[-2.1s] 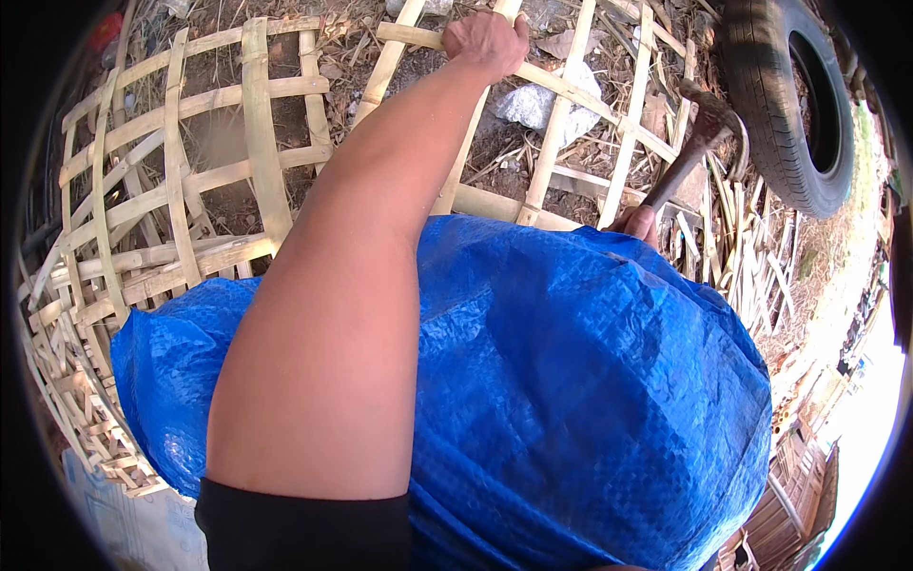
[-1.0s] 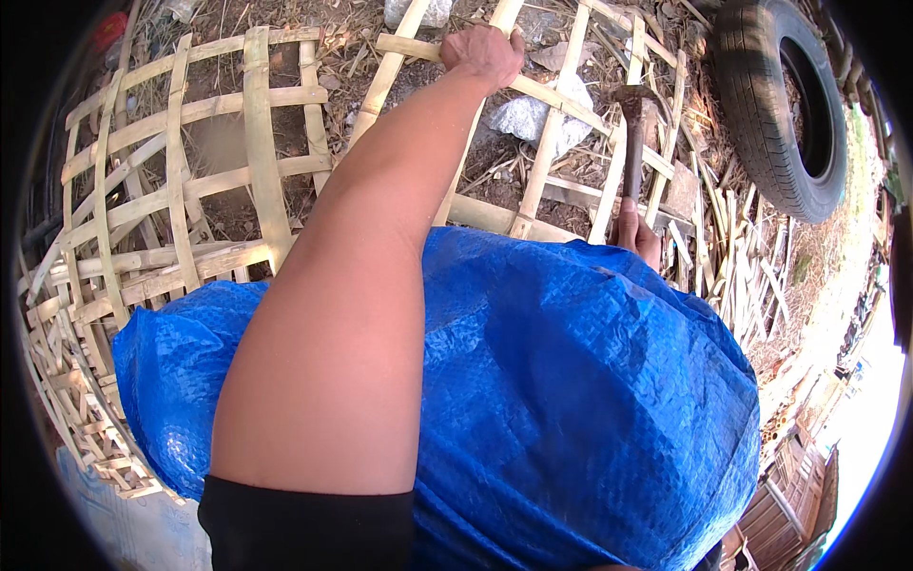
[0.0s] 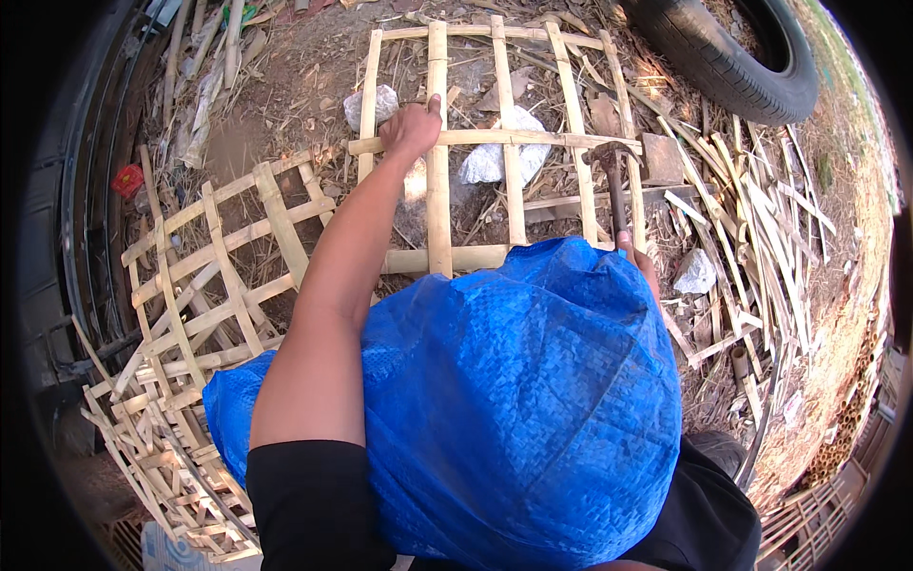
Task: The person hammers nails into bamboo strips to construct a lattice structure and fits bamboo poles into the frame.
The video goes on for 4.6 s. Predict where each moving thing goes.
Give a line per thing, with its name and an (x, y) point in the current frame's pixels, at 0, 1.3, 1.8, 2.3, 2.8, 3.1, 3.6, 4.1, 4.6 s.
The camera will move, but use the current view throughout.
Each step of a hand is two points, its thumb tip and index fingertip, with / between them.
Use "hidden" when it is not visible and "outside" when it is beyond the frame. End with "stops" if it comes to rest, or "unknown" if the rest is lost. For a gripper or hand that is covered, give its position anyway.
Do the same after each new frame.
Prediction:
bamboo lattice frame with five slats: (502, 138) hidden (533, 6) (558, 105) (536, 143) (544, 143) (538, 148) (548, 155) (544, 156)
claw hammer: (616, 197) (765, 354) (710, 345) (720, 368) (707, 360) (705, 350) (680, 310) (679, 313) (672, 319)
left hand: (436, 97)/(420, 122) outside outside/(409, 30) (476, 71)/(450, 105) (473, 106)/(447, 126) (489, 101)/(459, 103) (473, 149)/(452, 142) (471, 160)/(447, 161) (472, 165)/(446, 155)
right hand: (623, 232)/(619, 266) (695, 312)/(670, 328) (682, 314)/(651, 333) (691, 339)/(662, 354) (680, 334)/(654, 351) (682, 334)/(656, 350) (658, 319)/(642, 338) (637, 310)/(631, 331) (639, 308)/(630, 331)

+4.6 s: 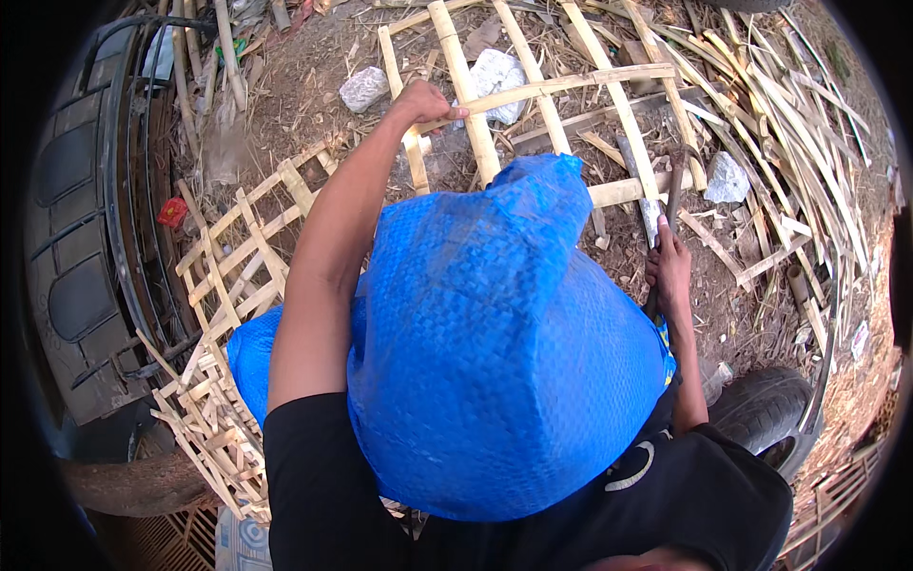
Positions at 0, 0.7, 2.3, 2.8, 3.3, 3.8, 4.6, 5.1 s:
claw hammer: (672, 204) (740, 260) (652, 208) stops
left hand: (471, 115)/(447, 112) (431, 99)/(407, 97) (441, 113)/(381, 78) (446, 110)/(385, 74) (447, 103)/(391, 69) (410, 123)/(383, 79) (413, 131)/(395, 78) (412, 124)/(396, 82)
right hand: (667, 221)/(664, 249) (704, 245)/(689, 262) (686, 375)/(689, 370) (700, 369)/(699, 371) (710, 365)/(707, 363) (711, 365)/(704, 363) (750, 364)/(748, 369) (649, 154)/(654, 155)

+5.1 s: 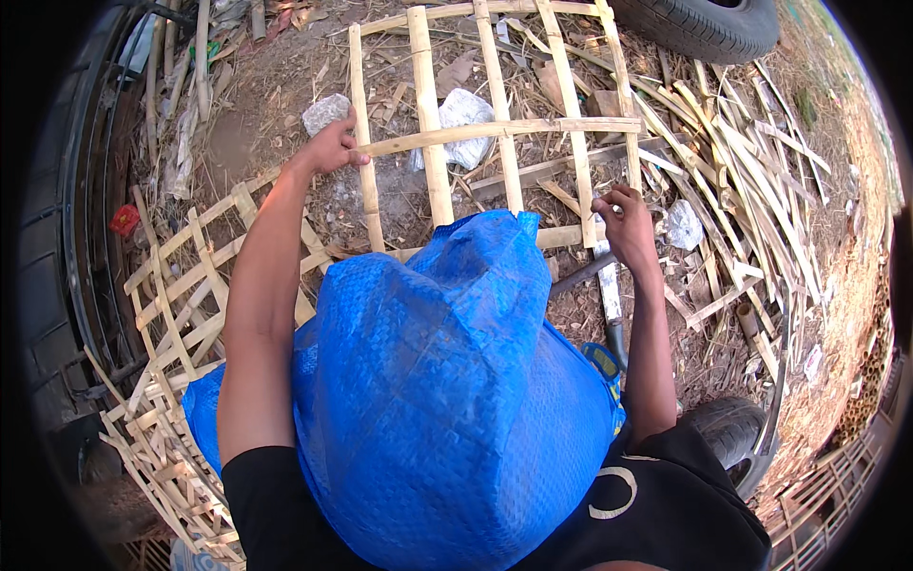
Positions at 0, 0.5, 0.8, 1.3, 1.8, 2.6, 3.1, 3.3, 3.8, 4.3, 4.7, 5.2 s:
bamboo lattice frame with five slats: (502, 128) (497, 128) (490, 126) (505, 125) (513, 132) (509, 136) (548, 96) (492, 102) (301, 62) (187, 5) (358, 86) (367, 91)
left hand: (364, 159)/(353, 112) (361, 158)/(349, 113) (388, 138)/(364, 115) (422, 138)/(359, 83) (422, 146)/(385, 123) (423, 153)/(362, 125) (451, 119)/(383, 91) (385, 104)/(343, 61) unknown
right hand: (602, 205)/(606, 205) (581, 161)/(576, 171) (585, 151)/(583, 161) (441, 126)/(443, 124) (458, 115)/(466, 119) (676, 129)/(671, 142) (745, 89)/(733, 100) (691, 136)/(671, 141) (487, 142)/(471, 145) (620, 89)/(599, 102) (597, 120)/(582, 130) (521, 128)/(522, 140)

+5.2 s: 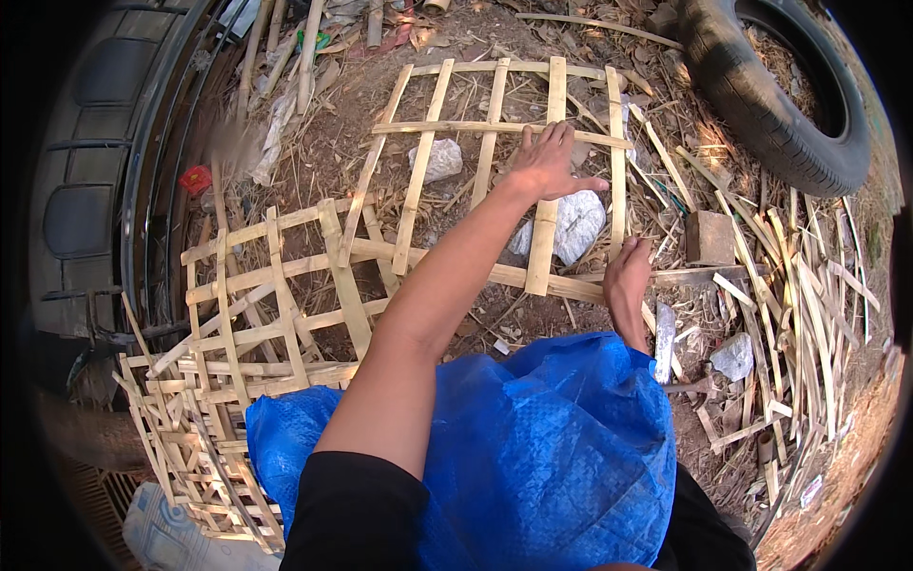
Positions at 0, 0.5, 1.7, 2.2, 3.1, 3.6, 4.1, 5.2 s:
bamboo lattice frame with five slats: (489, 150) (468, 169) (465, 187) stops
claw hammer: (688, 387) (688, 387) (688, 387) (679, 386) (668, 385) (705, 395) (636, 252) (612, 255)
left hand: (603, 187)/(566, 123) (595, 184)/(584, 160) (572, 205)/(569, 187) (587, 201)/(583, 188) stops
right hand: (629, 236)/(626, 246) (585, 275)/(586, 281) (603, 207)/(609, 212) (597, 191)/(601, 193) (627, 382)/(642, 394) (684, 400)/(683, 394) (639, 303)/(633, 323) (625, 304)/(625, 326)

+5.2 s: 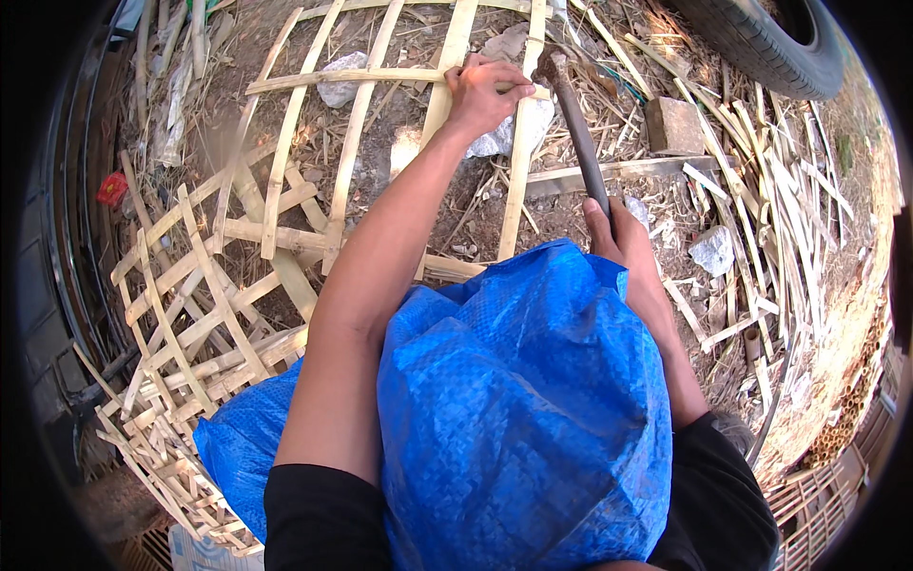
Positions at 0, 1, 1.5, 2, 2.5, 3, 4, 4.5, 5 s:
claw hammer: (582, 140) (582, 136) (589, 120) (584, 124) (593, 108) (594, 126) (604, 121) (615, 98) (615, 92)
left hand: (534, 92)/(525, 86) (536, 93)/(526, 86) (527, 89)/(526, 83) (514, 90)/(440, 34) (505, 90)/(433, 47) (511, 86)/(441, 41) stops
right hand: (598, 200)/(599, 226) (601, 199)/(608, 224) (605, 199)/(606, 230) (603, 194)/(608, 223) (619, 192)/(629, 213) (628, 185)/(628, 210) (639, 173)/(641, 208) (645, 165)/(643, 200) (643, 151)/(652, 182)

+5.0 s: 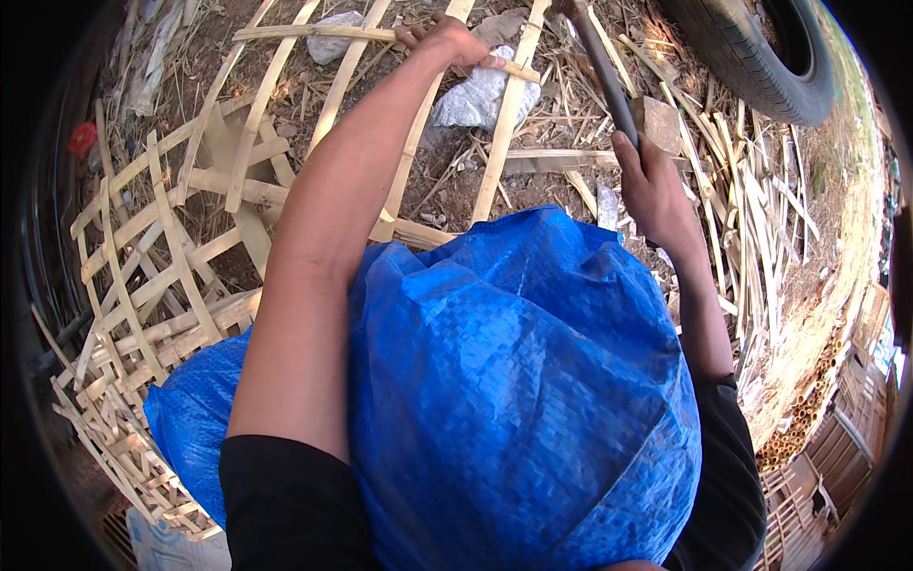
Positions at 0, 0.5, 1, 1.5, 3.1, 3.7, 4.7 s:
claw hammer: (606, 79) (625, 78) (612, 93) (613, 80) (612, 87) (628, 92) (584, 109)
right hand: (626, 136)/(630, 168) (634, 131)/(635, 168) (643, 126)/(652, 162) (619, 145)/(622, 171) (627, 149)/(627, 177) (614, 157)/(613, 190) (611, 154)/(615, 187)

